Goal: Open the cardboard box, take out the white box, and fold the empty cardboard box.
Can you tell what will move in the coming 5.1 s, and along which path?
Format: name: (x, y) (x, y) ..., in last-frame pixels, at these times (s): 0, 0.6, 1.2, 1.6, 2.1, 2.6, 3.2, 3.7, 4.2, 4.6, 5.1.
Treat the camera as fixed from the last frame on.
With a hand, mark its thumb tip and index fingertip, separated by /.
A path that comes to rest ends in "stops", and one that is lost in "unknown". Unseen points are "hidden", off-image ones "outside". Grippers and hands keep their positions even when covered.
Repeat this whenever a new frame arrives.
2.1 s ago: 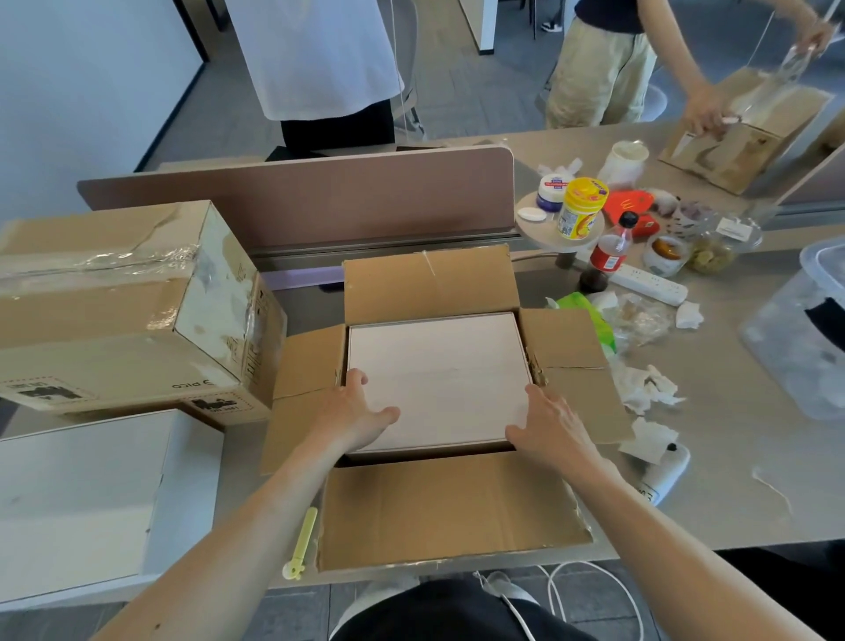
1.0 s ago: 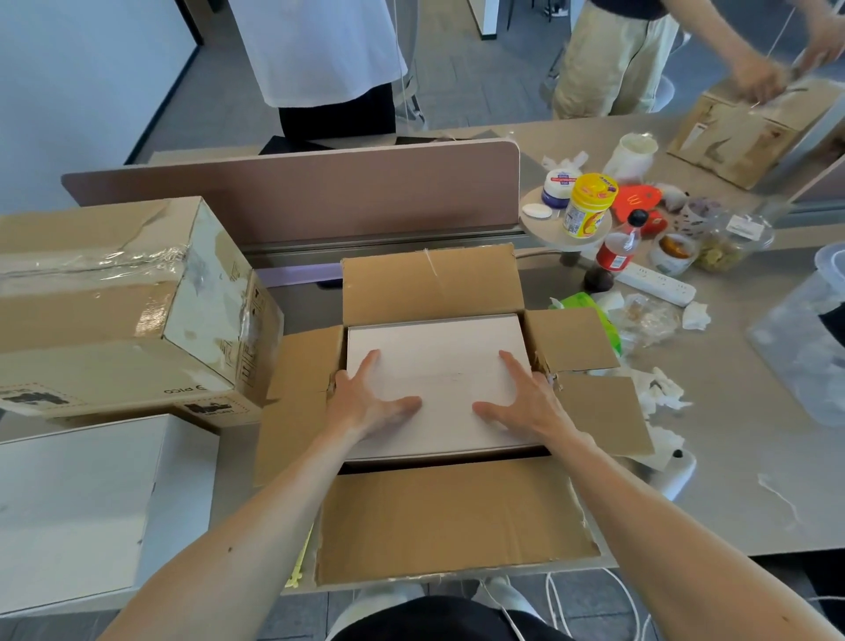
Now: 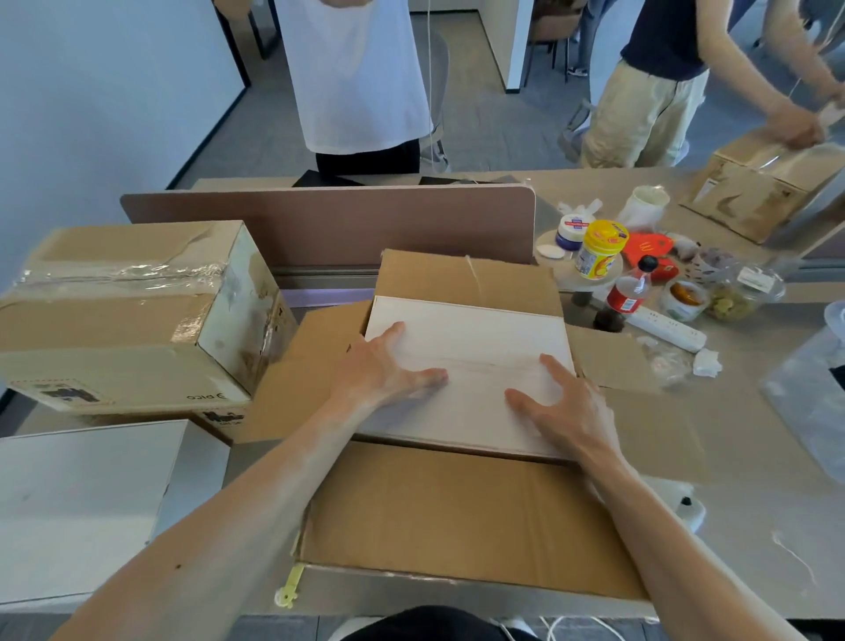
white box: (467, 378) (455, 368) (315, 404) (205, 466) (127, 477) (99, 458) (71, 466) stops
brown cardboard box with flaps: (469, 456) (470, 410) (470, 410) (470, 410) (470, 410) (470, 410) (470, 410) (470, 410) (470, 410) (450, 423) (451, 422)
left hand: (449, 369)/(400, 323) (447, 366)/(388, 305) (285, 431)/(180, 386) (123, 502)/(23, 471) outside outside (32, 469)/(43, 437) (300, 447)/(302, 422) (349, 407)/(321, 370) (341, 394)/(301, 363) (355, 350)/(332, 320)
right hand: (510, 389)/(544, 353) (493, 382)/(536, 335) (347, 417)/(384, 337) (214, 484)/(245, 413) (45, 524)/(104, 453) outside/(49, 445) (108, 462)/(124, 433) (363, 434)/(358, 433) (551, 416)/(569, 398) (580, 400)/(618, 382) (581, 367)/(582, 342)

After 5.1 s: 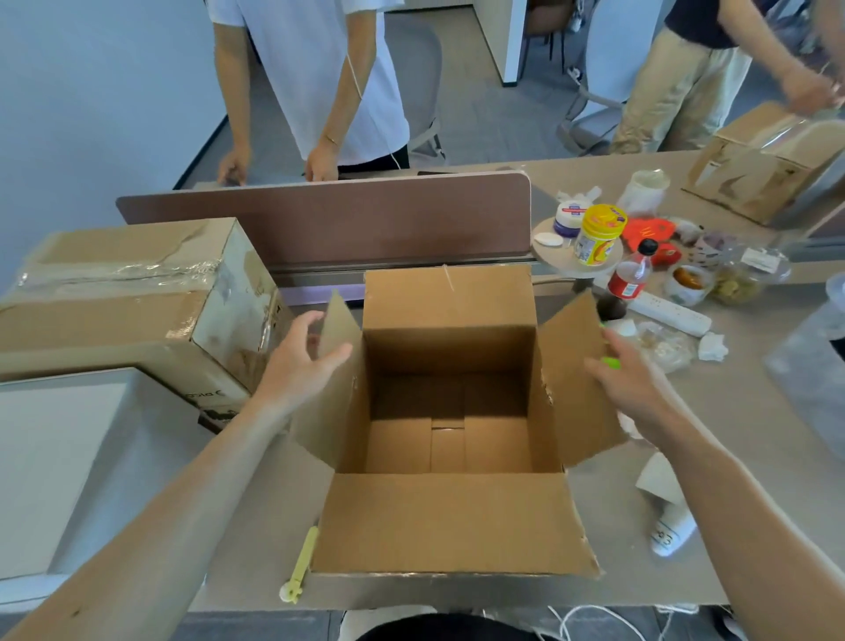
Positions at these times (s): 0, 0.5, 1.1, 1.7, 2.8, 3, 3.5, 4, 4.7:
brown cardboard box with flaps: (452, 412) (449, 416) (450, 415) (462, 368) (453, 398) (455, 415) (459, 452) (449, 460) (457, 461)
left hand: (350, 341)/(326, 312) (363, 416)/(352, 401) (365, 437)/(363, 427) (342, 373)/(353, 315) (353, 325)/(340, 308) (365, 342)/(347, 329) (365, 373)/(356, 365) (341, 411)/(353, 424) (322, 538)/(307, 536)
right hand: (580, 352)/(580, 327) (543, 457)/(552, 410) (547, 448)/(535, 433) (599, 376)/(597, 335) (549, 318)/(546, 321) (544, 338)/(550, 354) (541, 368)/(549, 391) (498, 406)/(506, 363) (418, 446)/(419, 409)

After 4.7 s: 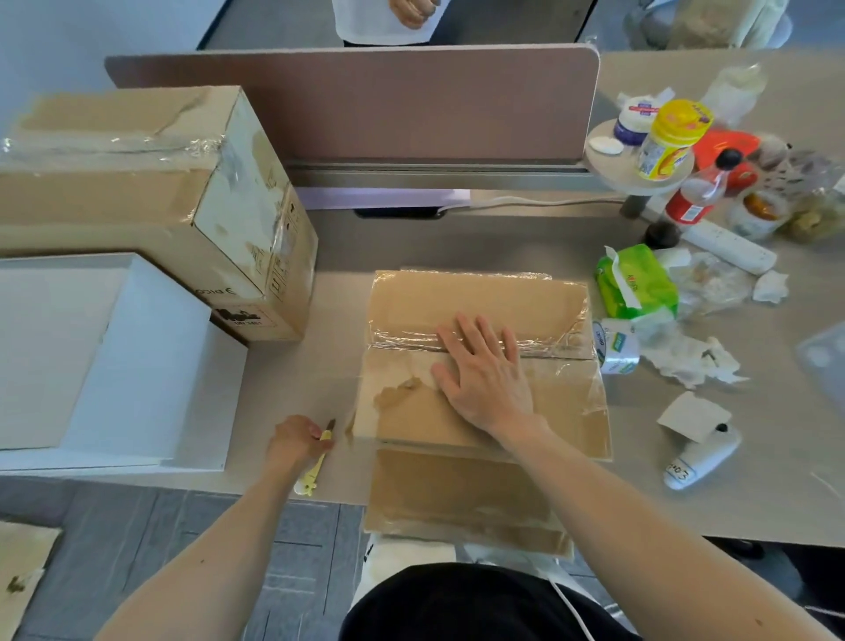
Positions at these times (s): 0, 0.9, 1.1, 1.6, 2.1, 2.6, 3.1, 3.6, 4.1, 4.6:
yellow utility knife: (316, 460) (412, 335) (421, 319) (390, 344) (389, 342) (415, 346) (531, 357) (501, 350) (569, 354) (608, 358)
left hand: (334, 441)/(321, 438) (409, 322)/(406, 319) (401, 335)/(386, 306) (400, 370)/(384, 308) (398, 372)/(384, 307) (400, 370)/(384, 308) (403, 367)/(387, 303) (502, 386)/(478, 297) stops
right hand: (438, 362)/(441, 325) (414, 316)/(395, 344) (421, 321)/(417, 331) (404, 339)/(399, 344) (406, 332)/(408, 351) (438, 336)/(429, 348) (548, 346)/(538, 356) (507, 343)/(502, 349) (584, 351)/(575, 354) (621, 355)/(609, 356)

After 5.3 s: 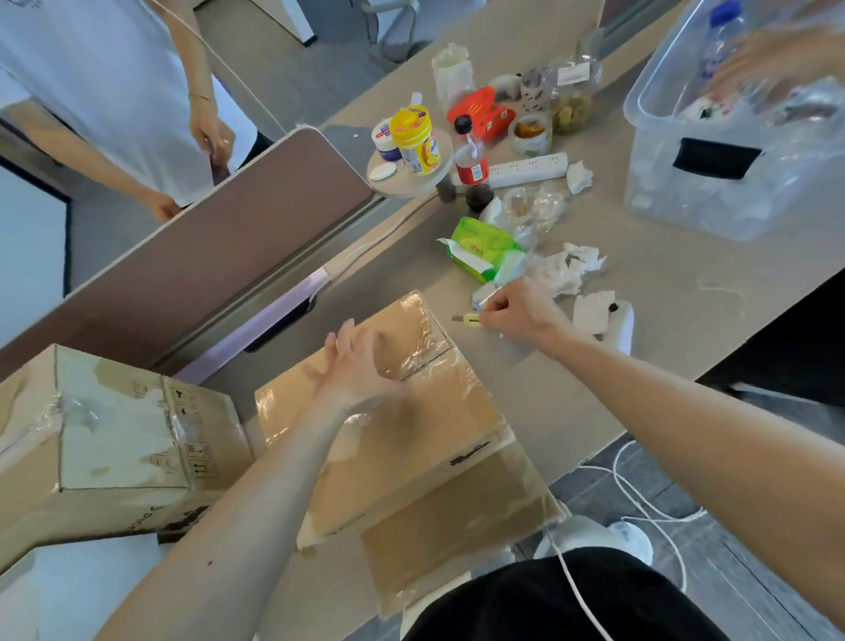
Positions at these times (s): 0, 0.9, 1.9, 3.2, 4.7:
yellow utility knife: (477, 320) (474, 348) (480, 358) (483, 362) (483, 398)
left hand: (411, 385)/(377, 337) (398, 380)/(396, 310) (400, 392)/(392, 310) (394, 385)/(391, 311) (389, 389)/(393, 312)
right hand: (499, 318)/(505, 330) (492, 344)/(490, 360) (490, 358)/(490, 373) (490, 362)/(488, 375) (492, 396)/(499, 413)

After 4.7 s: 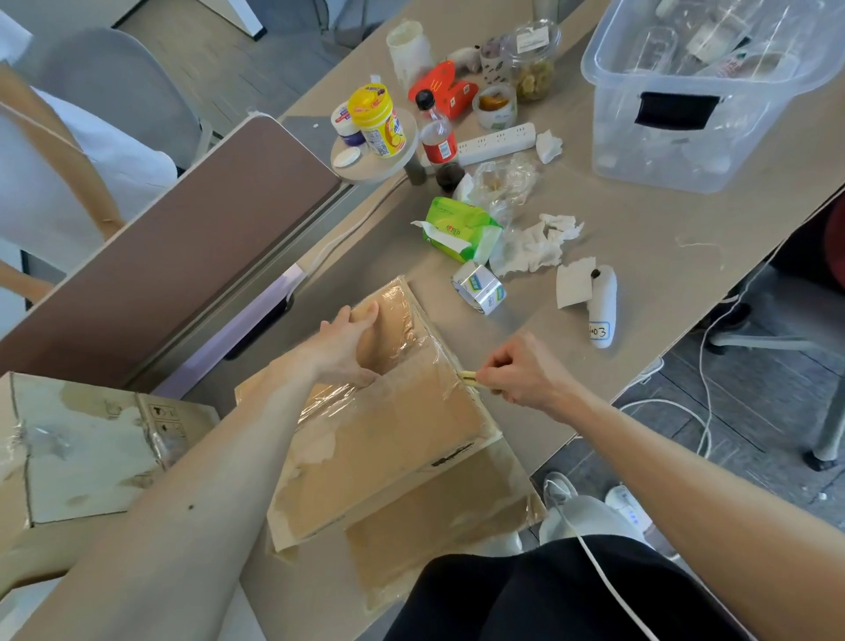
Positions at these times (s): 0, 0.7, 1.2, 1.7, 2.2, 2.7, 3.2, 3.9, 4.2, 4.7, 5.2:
yellow utility knife: (474, 378) (298, 413) (200, 487) (232, 502) (235, 475) (240, 472) (248, 474) (251, 506) (236, 524) (230, 511) (240, 521)
left hand: (377, 380)/(372, 301) (302, 407)/(330, 404) (212, 466)/(250, 461) (244, 477)/(256, 480) (250, 460)/(264, 464) (257, 460)/(271, 467) (262, 466)/(279, 494) (281, 490)/(267, 535) (262, 510)/(257, 553) (254, 497)/(243, 537) (259, 508)/(258, 541)
right hand: (483, 375)/(491, 391) (309, 388)/(316, 380) (245, 454)/(262, 443) (313, 471)/(326, 413) (328, 452)/(334, 406) (331, 447)/(337, 406) (337, 445)/(340, 408) (330, 447)/(337, 408) (327, 448)/(333, 407) (329, 448)/(335, 409) (335, 448)/(339, 409)

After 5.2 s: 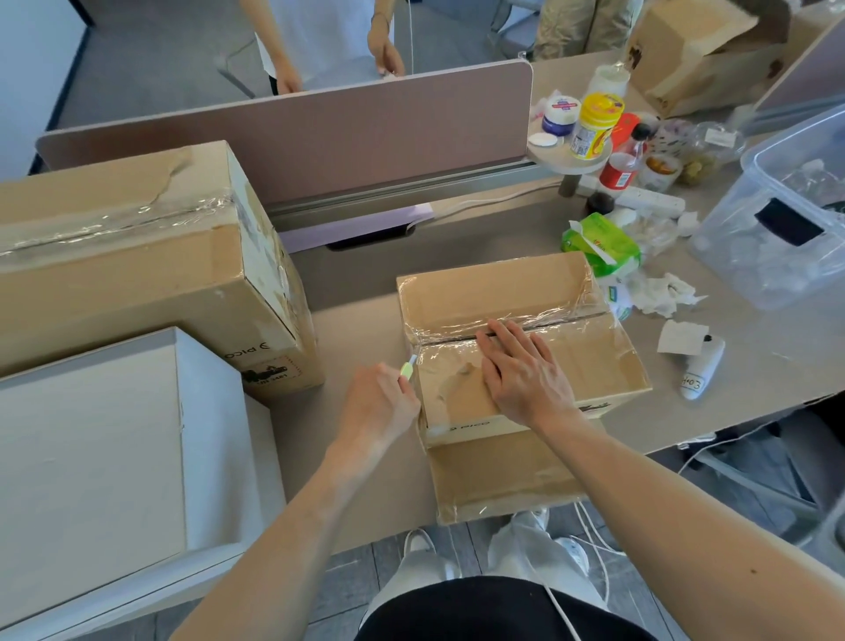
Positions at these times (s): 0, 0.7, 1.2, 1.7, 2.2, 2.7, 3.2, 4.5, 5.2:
brown cardboard box with flaps: (515, 359) (514, 359) (515, 357) (519, 354) (521, 344) (519, 351) (528, 368) (528, 349) (559, 347)
yellow utility knife: (405, 373) (371, 450) (375, 483) stops
left hand: (398, 375)/(392, 401) (369, 440)/(381, 452) (383, 477)/(375, 485) (437, 302)/(417, 296) (469, 323)/(464, 265) (470, 320)/(464, 262) (486, 339)/(463, 264) (475, 268)/(465, 236) (490, 299)/(490, 257)
right hand: (488, 358)/(481, 332) (489, 358)/(482, 332) (490, 359)/(483, 332) (490, 360)/(488, 333) (483, 356)/(493, 324) (495, 360)/(530, 331) (549, 379)/(575, 347) (574, 360)/(596, 316) (703, 301)/(702, 341)

